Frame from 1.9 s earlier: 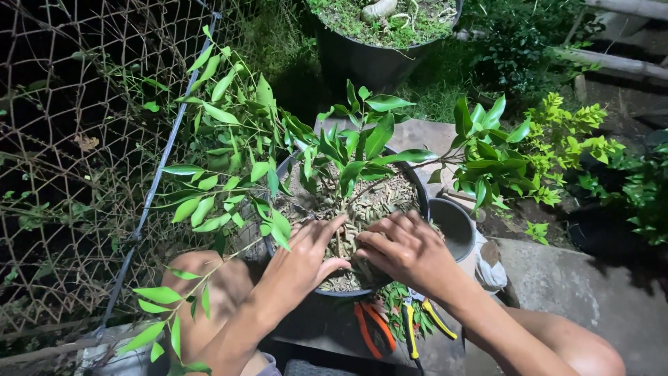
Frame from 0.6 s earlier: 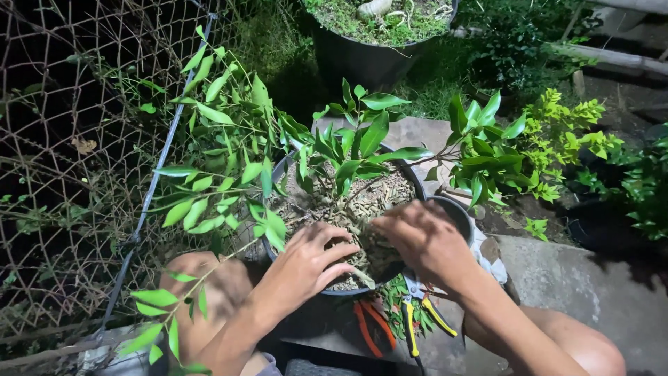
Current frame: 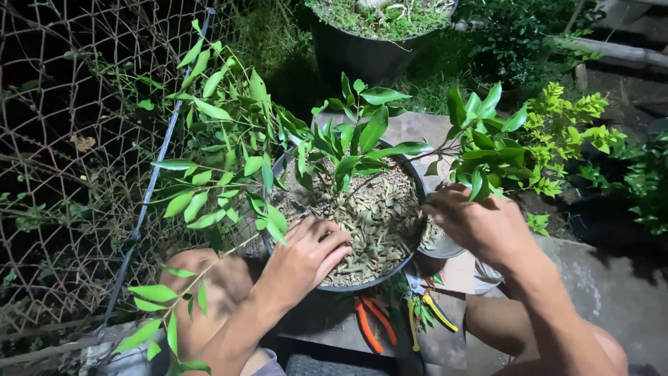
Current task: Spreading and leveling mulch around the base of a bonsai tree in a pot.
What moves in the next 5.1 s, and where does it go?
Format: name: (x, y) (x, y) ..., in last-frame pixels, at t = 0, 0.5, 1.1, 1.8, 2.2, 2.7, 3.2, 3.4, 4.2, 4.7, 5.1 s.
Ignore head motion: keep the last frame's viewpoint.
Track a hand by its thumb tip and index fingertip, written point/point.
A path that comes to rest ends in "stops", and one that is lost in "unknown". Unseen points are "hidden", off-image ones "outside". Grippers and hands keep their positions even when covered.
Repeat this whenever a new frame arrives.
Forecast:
dry leaf mulch: (365, 236) (363, 234) (342, 239) (343, 236) (349, 236) (348, 237) (351, 237) (353, 236) (360, 236) (365, 237) (366, 238)
left hand: (347, 252)/(343, 240) (344, 263)/(323, 220) (311, 245)/(306, 210) (280, 226)/(314, 233) (337, 258)/(339, 216) (339, 251)/(337, 215) (349, 263)/(342, 214) (347, 253)/(347, 221) (349, 252)/(347, 220) (349, 254)/(351, 226) (348, 253)/(349, 228)
right hand: (432, 214)/(433, 207) (410, 226)/(406, 208) (367, 247)/(368, 203) (375, 253)/(381, 194) (368, 251)/(358, 214) (363, 248)/(358, 216) (366, 243)/(365, 216) (369, 238)/(365, 224) (380, 230)/(375, 214) (391, 222)/(384, 212) (389, 226)/(386, 216)

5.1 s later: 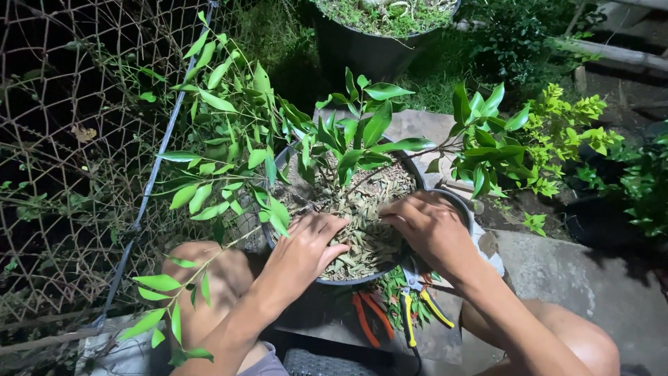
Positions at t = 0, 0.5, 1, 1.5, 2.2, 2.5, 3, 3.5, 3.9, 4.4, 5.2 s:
dry leaf mulch: (364, 233) (364, 232) (363, 232) (349, 234) (339, 229) (346, 228) (349, 231) (353, 231) (349, 222) (355, 226) (355, 231)
left hand: (346, 248)/(348, 223) (342, 246)/(343, 224) (349, 248)/(355, 226) (347, 260)/(347, 214) (336, 257)/(327, 206) (341, 262)/(327, 210) (338, 246)/(336, 215) (342, 258)/(339, 214) (333, 245)/(338, 216) (341, 240)/(344, 212) (334, 248)/(344, 211)
right hand: (387, 221)/(385, 212) (436, 209)/(430, 199) (379, 248)/(379, 220) (357, 247)/(353, 215) (367, 226)/(364, 200) (369, 243)/(365, 206) (356, 256)/(351, 208) (375, 260)/(376, 207) (379, 242)/(365, 213) (384, 235)/(371, 204) (383, 233)/(370, 207)

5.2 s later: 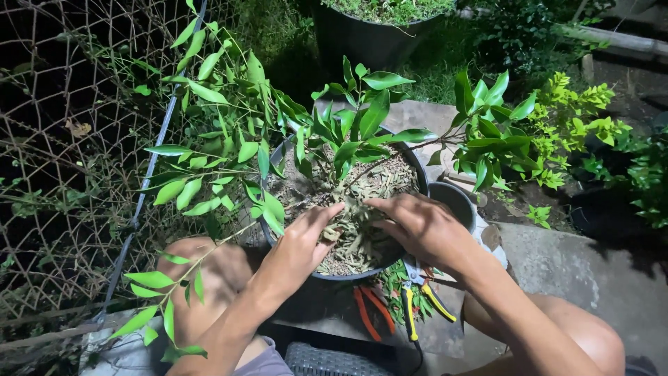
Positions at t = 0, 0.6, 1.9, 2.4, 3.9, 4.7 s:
dry leaf mulch: (355, 226) (356, 227) (353, 230) (341, 227) (334, 226) (342, 230)
left hand: (333, 243)/(343, 206) (343, 237)/(351, 209) (337, 233)/(344, 211) (326, 253)/(312, 213) (298, 222)/(285, 207) (335, 239)/(333, 211)
right hand: (384, 228)/(370, 201) (375, 233)/(364, 202) (374, 223)/(362, 203) (367, 235)/(362, 205) (348, 243)/(346, 231) (359, 230)/(355, 224)

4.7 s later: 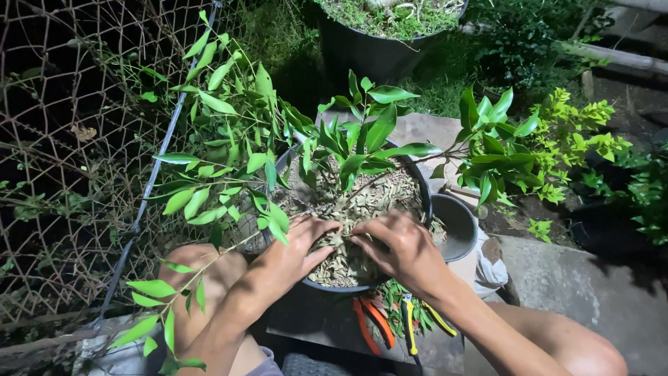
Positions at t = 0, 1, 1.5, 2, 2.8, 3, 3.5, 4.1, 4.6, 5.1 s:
dry leaf mulch: (343, 242) (360, 228) (360, 228) (359, 229) (337, 237) (331, 240) (355, 235) (359, 235) (355, 237) (348, 237)
left hand: (337, 251)/(335, 224) (378, 290)/(378, 282) (363, 296)/(360, 289) (356, 273)/(357, 254) (330, 256)/(317, 218) (335, 262)/(330, 228) (350, 282)/(345, 240) (354, 275)/(348, 221) (348, 270)/(340, 220) (339, 255)/(332, 227)
right hand: (360, 242)/(356, 237) (394, 223)/(394, 213) (472, 202)/(463, 199) (391, 214)/(395, 191) (352, 242)/(345, 219) (343, 256)/(336, 226) (384, 211)/(356, 196) (385, 206)/(364, 196) (378, 222)/(370, 211) (369, 249)/(361, 222)

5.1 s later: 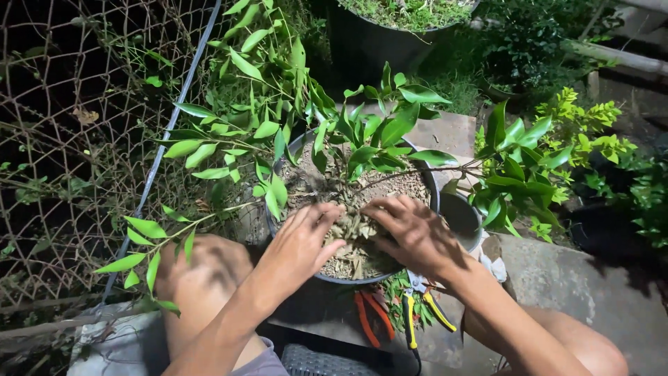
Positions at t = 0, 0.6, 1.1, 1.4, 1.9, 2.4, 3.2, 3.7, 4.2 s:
dry leaf mulch: (354, 230) (351, 226) (351, 227) (348, 228) (354, 228) (355, 231) (363, 231) (368, 232) (370, 232)
left hand: (344, 247)/(337, 219) (329, 246)/(314, 202) (347, 253)/(345, 209) (337, 257)/(336, 212) (337, 236)/(342, 210) (345, 237)/(343, 217) (339, 235)/(343, 222) (341, 244)/(349, 219) (350, 251)/(355, 231)
right hand: (373, 242)/(367, 215) (390, 236)/(392, 188) (373, 237)/(362, 203) (368, 243)/(367, 219) (383, 232)/(379, 221) (384, 232)/(384, 224) (388, 225)/(386, 221) (446, 207)/(442, 202) (453, 213)/(417, 211)

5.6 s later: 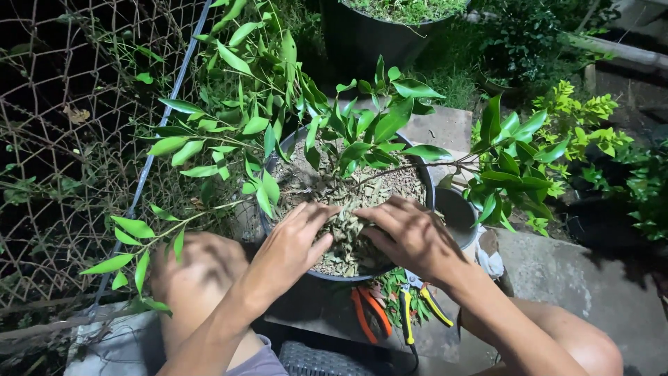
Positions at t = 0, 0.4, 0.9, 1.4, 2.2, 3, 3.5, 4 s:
dry leaf mulch: (348, 227) (355, 224) (349, 223) (341, 224) (345, 226) (356, 227) (361, 228) (366, 227)
left hand: (332, 238)/(338, 212) (341, 237)/(343, 204) (334, 244)/(341, 212) (315, 256)/(307, 200) (340, 244)/(340, 203) (346, 253)/(343, 210) (352, 266)/(357, 225) (350, 264)/(353, 228)
right hand: (369, 232)/(358, 216) (379, 226)/(376, 200) (370, 253)/(369, 205) (377, 231)/(369, 200) (367, 232)/(364, 224) (377, 226)/(376, 210) (387, 218)/(388, 213) (421, 205)/(414, 195)

